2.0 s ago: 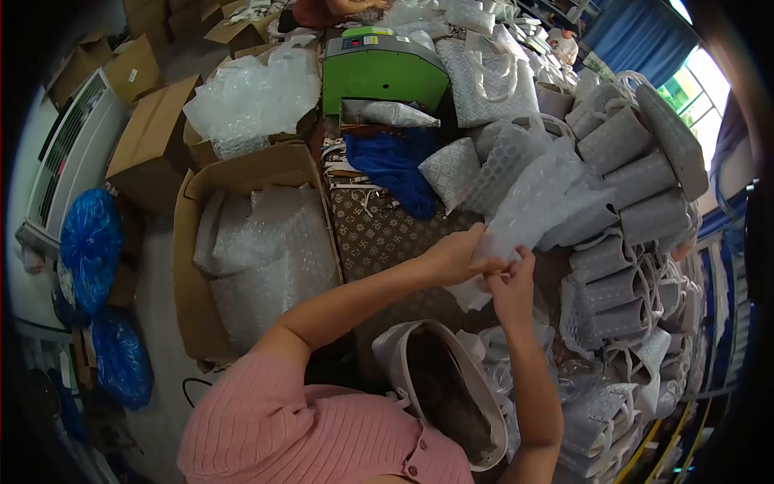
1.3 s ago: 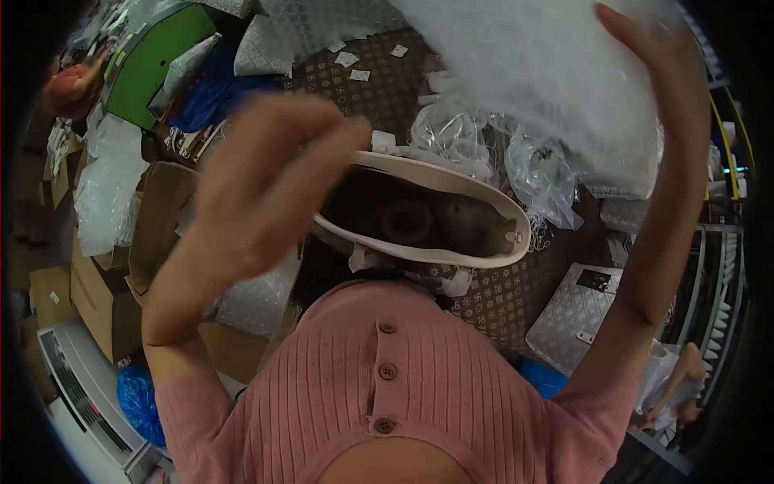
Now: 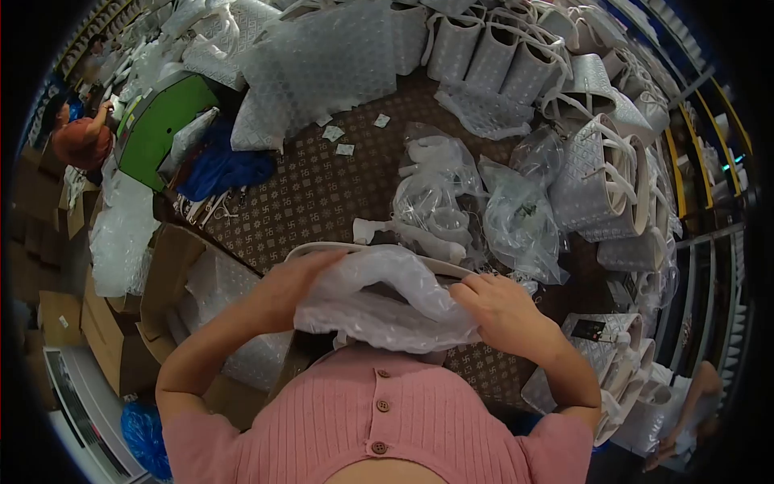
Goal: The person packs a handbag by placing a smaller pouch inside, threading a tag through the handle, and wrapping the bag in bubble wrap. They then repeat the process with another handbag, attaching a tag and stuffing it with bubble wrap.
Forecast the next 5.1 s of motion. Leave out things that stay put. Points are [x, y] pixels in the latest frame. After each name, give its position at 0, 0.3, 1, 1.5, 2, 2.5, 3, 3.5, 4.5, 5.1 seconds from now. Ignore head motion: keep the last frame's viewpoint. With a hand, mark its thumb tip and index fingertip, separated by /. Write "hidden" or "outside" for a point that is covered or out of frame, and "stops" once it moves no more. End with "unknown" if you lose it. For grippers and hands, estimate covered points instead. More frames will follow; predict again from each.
silver patterned handbag: [387, 296] [397, 301] [391, 293] [368, 269] [303, 298] [386, 291] [383, 304] [401, 295] [396, 305] [395, 311]
bubble wrap sheet: [385, 296] [379, 301] [370, 291] [374, 276] [374, 276] [396, 288] [408, 317] [340, 292] stops
small silver pouch: [256, 123] [256, 123] [256, 123] [260, 122] [216, 141] [535, 168] [406, 249] [376, 298] hidden hidden
left hand: [331, 303]/[350, 261] [335, 299]/[354, 265] [273, 143]/[278, 149] [248, 130]/[233, 142] [186, 214]/[192, 196] [343, 287]/[345, 287] [349, 285]/[349, 277] [323, 332]/[332, 322] [326, 331]/[332, 330] [331, 341]/[334, 335]
right hand: [476, 315]/[463, 296] [450, 318]/[440, 302] [425, 296]/[424, 287] [407, 272]/[407, 234] [353, 234]/[371, 154] [571, 250]/[583, 206] [438, 300]/[451, 260] [400, 311]/[401, 295] [406, 307]/[412, 301] [386, 334]/[387, 323]

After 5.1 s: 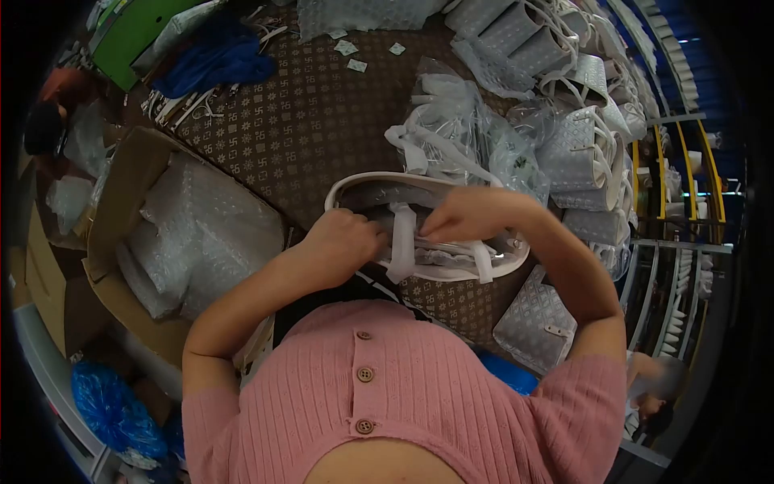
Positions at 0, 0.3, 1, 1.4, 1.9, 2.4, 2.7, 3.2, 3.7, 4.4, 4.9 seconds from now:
silver patterned handbag: [426, 226] [425, 217] [414, 209] [421, 219] [423, 214] [324, 161] [339, 150] [333, 137] stops
clear plastic bag of small parts: [516, 163] [516, 163] [516, 163] [516, 163] [516, 163] [516, 163] [516, 163] [506, 174] [505, 178] [508, 170] [508, 170]
white tag string: hidden hidden hidden hidden hidden hidden [480, 255] [509, 270] [512, 274] [507, 264] [480, 261]
left hand: [363, 253]/[367, 246] [378, 254]/[379, 250] [375, 254]/[376, 247] [382, 243]/[381, 244] [383, 247]/[385, 245] [331, 220]/[326, 211] [376, 202]/[370, 193] [515, 164]/[515, 161] [517, 157]/[517, 156] [535, 219]/[547, 208] [392, 273]/[399, 254]
right hand: [440, 243]/[429, 234] [454, 165]/[455, 145] [460, 226]/[462, 223] [425, 241]/[419, 241] [394, 245]/[392, 242] [520, 240]/[519, 238] [479, 264]/[482, 265] [512, 277]/[510, 279] [516, 284]/[512, 285] [510, 268]/[508, 270] [484, 263]/[489, 253]

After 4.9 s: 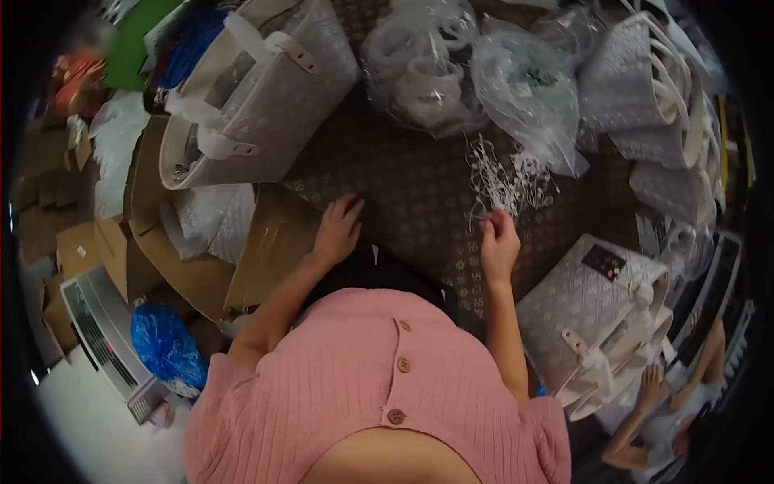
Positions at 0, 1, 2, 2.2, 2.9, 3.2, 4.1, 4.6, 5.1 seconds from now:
stack of dark green tags: hidden hidden hidden hidden [568, 289] [563, 289] [467, 395] [390, 386] [316, 211]
left hand: [356, 224]/[362, 201] [401, 337]/[407, 337] [549, 279]/[551, 274] [543, 283]/[545, 277] [559, 297]/[558, 290] [559, 298]/[557, 295] [465, 404]/[465, 396] [385, 382]/[403, 382] [311, 205]/[326, 204]
right hand: [486, 221]/[496, 208] [341, 392]/[340, 390] [440, 324]/[437, 320] [440, 322]/[439, 318] [447, 324]/[447, 321] [445, 323]/[445, 319] [461, 407]/[468, 411] [384, 416]/[388, 416] [350, 308]/[357, 311]

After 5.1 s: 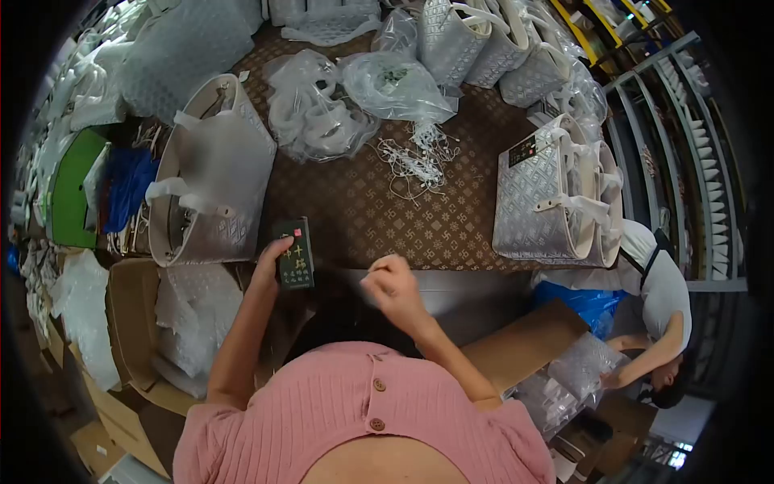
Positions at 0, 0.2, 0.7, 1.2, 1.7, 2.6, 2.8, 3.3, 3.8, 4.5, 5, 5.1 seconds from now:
stack of dark green tags: [294, 253] [315, 243] [399, 129] [391, 116] stops
dark green hang tag: hidden hidden hidden hidden [409, 142] [368, 183] [371, 190] [285, 190] [275, 211] [264, 229] [231, 195] [238, 199]
white tag string: hidden hidden hidden [429, 191] [439, 198] [402, 177] [371, 164] [294, 179] [277, 205] [244, 219] [219, 210] [215, 208]
left hand: [288, 242]/[299, 240] [322, 240]/[315, 220] [409, 140]/[382, 114] [400, 141]/[406, 119] [402, 156]/[414, 146] [358, 195]/[350, 189] [375, 196]/[370, 179] [289, 202]/[288, 182] [272, 222]/[272, 208] [238, 226]/[231, 221] [197, 213]/[199, 205] [203, 212]/[203, 203]
right hand: [363, 286]/[370, 287] [412, 221]/[416, 226] [454, 118]/[459, 124] [429, 204]/[431, 200] [434, 215]/[436, 206] [407, 173]/[406, 176] [380, 169]/[382, 167] [303, 182]/[305, 181] [283, 205]/[284, 203] [252, 223]/[247, 217] [206, 179]/[208, 180] [211, 185]/[213, 188]

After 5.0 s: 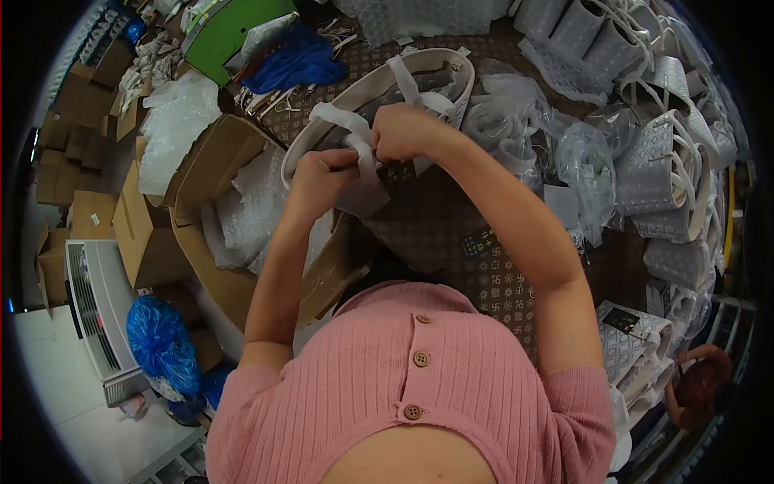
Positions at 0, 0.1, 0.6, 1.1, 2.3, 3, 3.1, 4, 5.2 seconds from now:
silver patterned handbag: [375, 127] [379, 125] [381, 129] [381, 129] [381, 129] [381, 129] [381, 129] [570, 216] [594, 373]
silver patterned handbag: [631, 345] [631, 345] [631, 345] [631, 345] [631, 345] [631, 345] [631, 345] [598, 357] [645, 314]
silver patterned handbag: [649, 167] [649, 167] [649, 167] [649, 167] [649, 167] [649, 167] [649, 167] [649, 167] [660, 150]
dark green hang tag: [398, 179] [401, 187] [380, 181] [397, 208] [378, 192] [374, 196] [374, 198] [547, 269] [591, 345]
white tag string: [382, 191] [378, 185] [362, 158] [385, 188] [372, 195] [369, 194] [369, 196] hidden hidden
left hand: [355, 169]/[361, 161] [361, 173]/[367, 163] [351, 173]/[353, 167] [369, 220]/[371, 223] [372, 209]/[377, 209] [365, 240]/[373, 223] [362, 224]/[371, 212] [624, 293]/[641, 279] [693, 124]/[696, 106]
right hand: [386, 145]/[386, 146] [387, 156]/[385, 157] [383, 162]/[383, 159] [410, 211]/[410, 214] [388, 220]/[395, 215] [364, 223]/[367, 218] [371, 226]/[375, 220] [598, 418]/[606, 420] [604, 423]/[607, 426]

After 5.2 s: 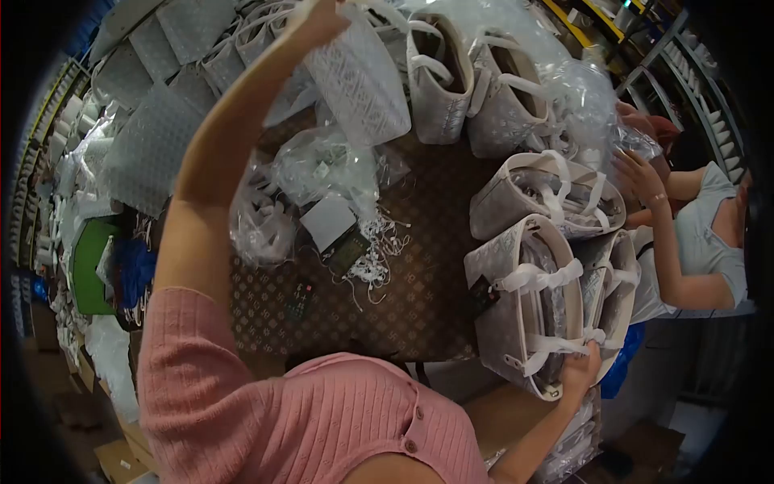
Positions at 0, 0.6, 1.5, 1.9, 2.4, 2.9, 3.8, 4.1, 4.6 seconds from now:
silver patterned handbag: [360, 79] [179, 293] [169, 338] [121, 358] [177, 322] [135, 385] [137, 424] stops
bubble wrap sheet: [219, 395] [219, 395] [219, 395] [219, 395] [219, 395] [219, 395] [222, 412] [188, 408] [207, 340]
left hand: [344, 20]/outside [148, 356]/[144, 350] [161, 302]/[170, 305] [155, 331]/[146, 312] [149, 301]/[147, 283] [151, 288]/[148, 277] [228, 405]/[228, 401] [182, 433]/[181, 423] [186, 399]/[168, 402]
right hand: [574, 345]/[581, 344] [313, 313]/[303, 287] [172, 310]/[175, 293] [157, 348]/[172, 325] [269, 338]/[267, 331] [231, 423]/[228, 415] [186, 432]/[182, 427] [199, 422]/[191, 400] [114, 397]/[103, 353]

